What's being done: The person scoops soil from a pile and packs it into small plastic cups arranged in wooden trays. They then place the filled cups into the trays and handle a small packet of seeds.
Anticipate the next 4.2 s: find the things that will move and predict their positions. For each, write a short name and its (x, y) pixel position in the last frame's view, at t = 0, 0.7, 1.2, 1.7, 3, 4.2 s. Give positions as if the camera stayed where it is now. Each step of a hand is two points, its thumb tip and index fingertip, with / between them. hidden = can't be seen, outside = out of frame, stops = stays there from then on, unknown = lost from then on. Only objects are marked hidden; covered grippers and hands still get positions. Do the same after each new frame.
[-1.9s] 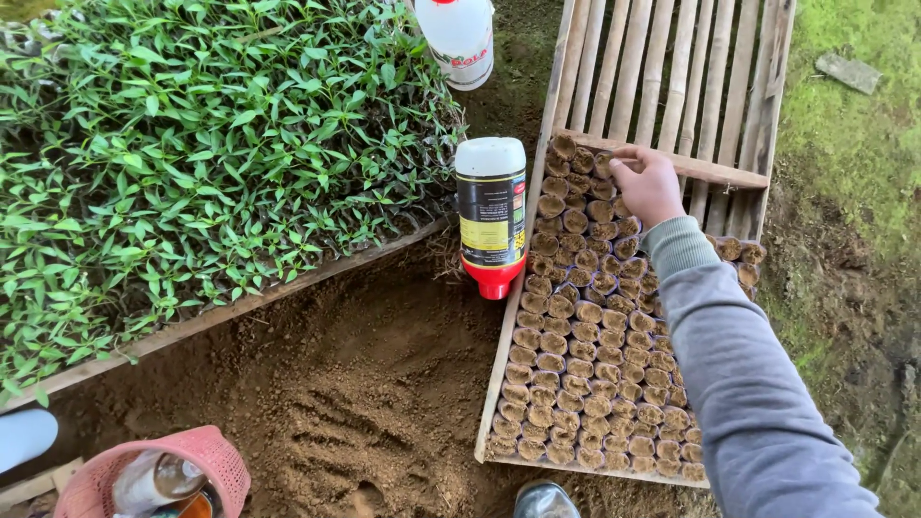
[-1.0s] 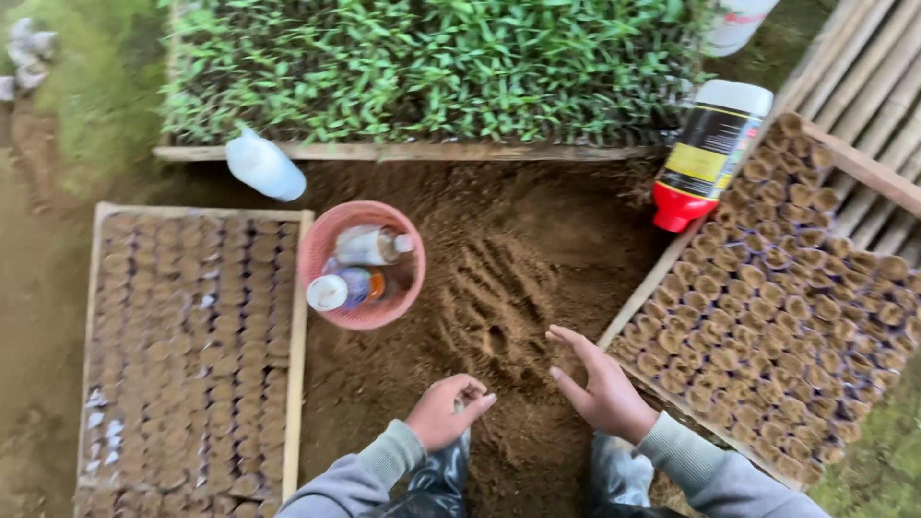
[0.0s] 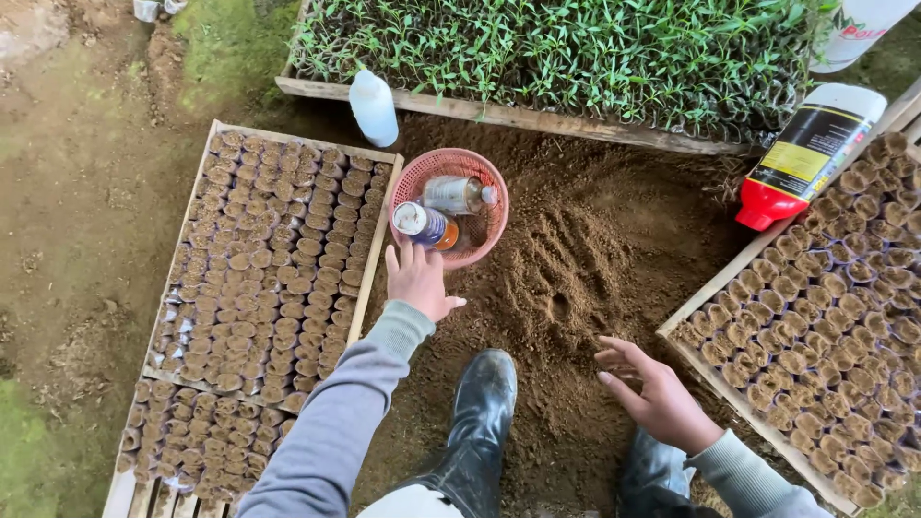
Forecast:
small clear plastic seedling cup: hidden hidden (529, 268) (619, 347) (620, 359) (608, 361)
left hand: (466, 303)/(433, 258) (474, 296)/(436, 251) (526, 334)/(526, 280) (584, 415)/(613, 377) (584, 409)/(617, 370) (576, 419)/(618, 383)
right hand: (602, 381)/(598, 340) (613, 392)/(609, 349) (610, 386)/(605, 346) (633, 342)/(633, 319) (634, 351)/(637, 328) (629, 348)/(627, 326)

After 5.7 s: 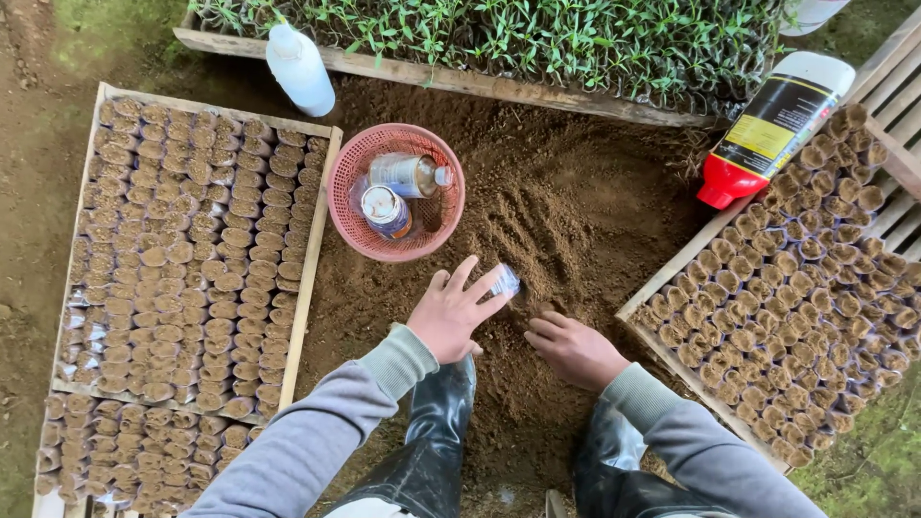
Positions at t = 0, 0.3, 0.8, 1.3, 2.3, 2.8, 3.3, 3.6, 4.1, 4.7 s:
small clear plastic seedling cup: (504, 282) (498, 280) (493, 270) (498, 275) (516, 287) (516, 299) (509, 284) (509, 286) (494, 283) (514, 281)
left hand: (479, 352)/(504, 297) (468, 351)/(498, 294) (464, 338)/(493, 284) (471, 342)/(501, 287) (496, 316)/(516, 311) (499, 360)/(516, 316) (491, 347)/(508, 296) (492, 347)/(512, 296) (491, 342)/(501, 288) (510, 342)/(518, 289)
right hand: (538, 353)/(525, 338) (525, 345)/(528, 308) (509, 294)/(499, 253) (528, 316)/(518, 305) (535, 311)/(519, 277) (553, 329)/(523, 300) (562, 345)/(552, 338) (558, 320)/(552, 306) (539, 326)/(544, 285) (545, 323)/(547, 283)

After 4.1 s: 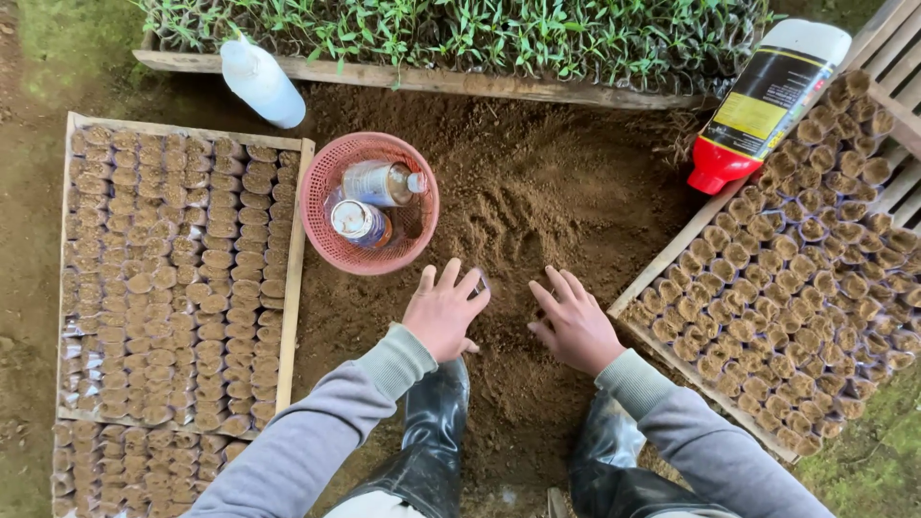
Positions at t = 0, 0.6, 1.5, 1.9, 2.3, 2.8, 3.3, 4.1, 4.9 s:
small clear plastic seedling cup: (479, 285) (497, 283) (493, 280) (491, 275) (498, 281) stops
left hand: (479, 346)/(487, 289) (496, 347)/(503, 291) (487, 349)/(497, 293) (483, 340)/(496, 289) (478, 339)/(499, 292) (493, 316)/(501, 299) (483, 342)/(504, 298) (484, 344)/(504, 288) (485, 340)/(504, 298)
right hand: (530, 324)/(532, 282) (536, 320)/(537, 279) (523, 321)/(523, 273) (541, 320)/(525, 305) (534, 312)/(526, 298) (542, 308)/(513, 276) (555, 286)/(525, 269) (534, 323)/(525, 312) (530, 307)/(503, 288)

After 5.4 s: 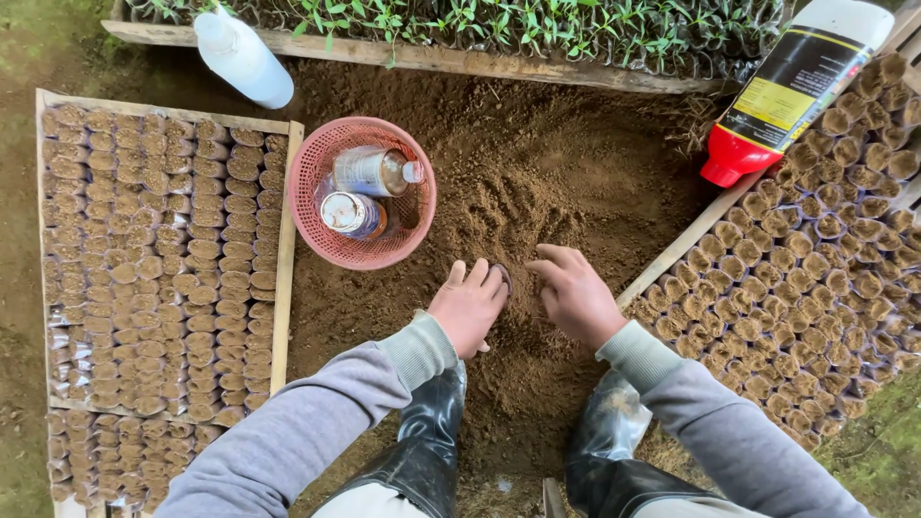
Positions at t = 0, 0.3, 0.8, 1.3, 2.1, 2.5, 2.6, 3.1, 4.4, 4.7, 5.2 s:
left hand: (483, 347)/(501, 285) (481, 347)/(502, 285) (482, 356)/(501, 290) (486, 365)/(497, 301) (495, 338)/(497, 288) (499, 336)/(495, 290) (498, 334)/(496, 289) (497, 331)/(502, 289) (496, 313)/(503, 283) (492, 310)/(503, 283) (486, 321)/(496, 288)
right hand: (550, 285)/(528, 268) (513, 332)/(510, 298) (532, 312)/(527, 298) (517, 307)/(501, 280) (551, 297)/(537, 266) (535, 336)/(542, 285) (537, 334)/(536, 294) (522, 307)/(518, 286) (525, 329)/(508, 307) (544, 326)/(526, 322) (515, 296)/(503, 272)

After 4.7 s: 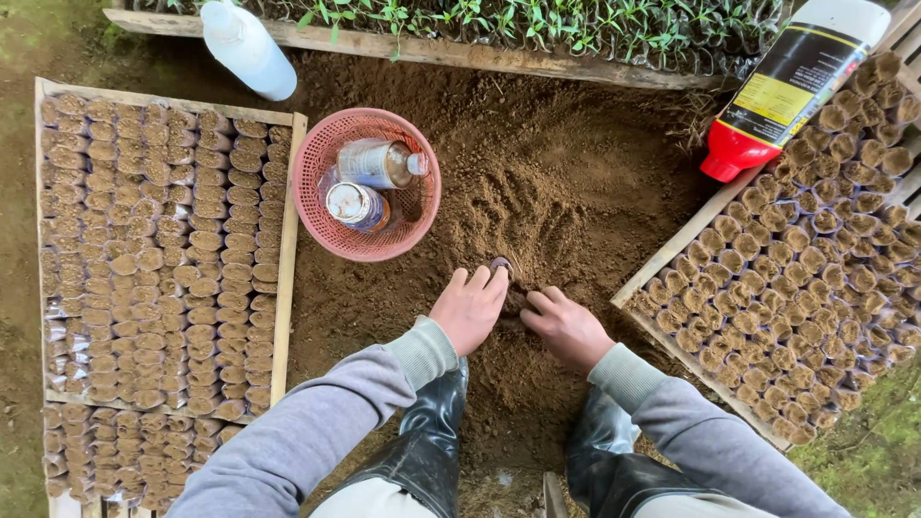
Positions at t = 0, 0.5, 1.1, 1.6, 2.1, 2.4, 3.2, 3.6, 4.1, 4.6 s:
small clear plastic seedling cup: (501, 269) (498, 270) (500, 269) (501, 270) (505, 268) (504, 269) (587, 219) (716, 352) (643, 453) (645, 428)
left hand: (492, 305)/(503, 278) (486, 315)/(497, 283) (485, 328)/(501, 281) (487, 326)/(501, 281) (495, 323)/(499, 274) (484, 325)/(480, 280) (479, 219)/(467, 162) (534, 385)/(682, 268) (559, 310)/(680, 365) (588, 343)/(683, 365)
right hand: (543, 321)/(525, 317) (516, 290)/(504, 266) (535, 299)/(523, 280) (536, 299)/(528, 284) (525, 294)/(506, 272) (507, 291)/(501, 273) (576, 247)/(570, 193) (711, 403)/(782, 294) outside (645, 461)/(656, 478)

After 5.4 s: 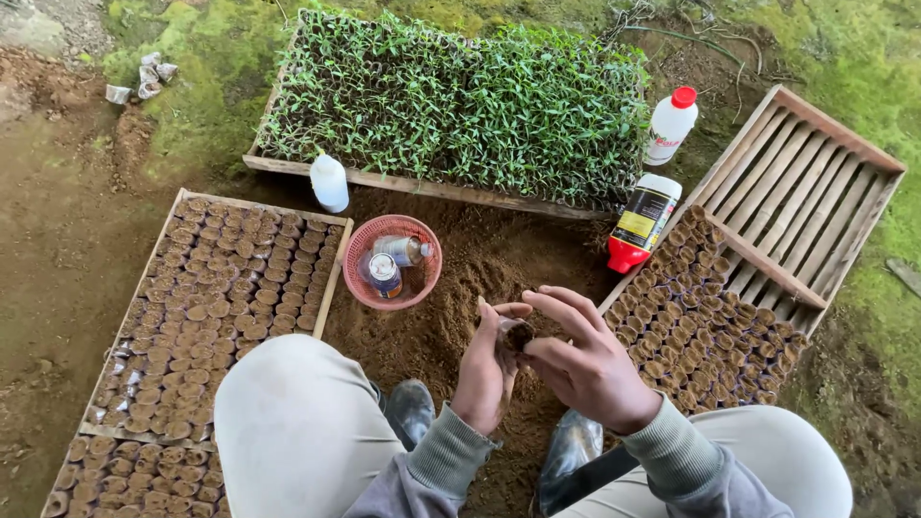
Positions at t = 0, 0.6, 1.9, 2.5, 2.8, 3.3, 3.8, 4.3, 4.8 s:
small clear plastic seedling cup: (515, 338) (516, 336) (524, 356) (525, 358) (522, 356) (520, 355) (515, 355) stops
left hand: (482, 309)/(527, 311) (487, 308)/(533, 310) (494, 321)/(544, 324) (498, 325)/(542, 330) (495, 322)/(543, 327) (486, 321)/(541, 332) (481, 321)/(537, 331) (485, 314)/(547, 337) (499, 308)/(551, 343)
right hand: (529, 356)/(530, 351) (531, 359)/(527, 350) (526, 408)/(519, 361) (524, 407)/(517, 342) (520, 412)/(510, 360) (523, 408)/(517, 352) (521, 406)/(515, 347) (521, 402)/(513, 346) (516, 409)/(509, 347)

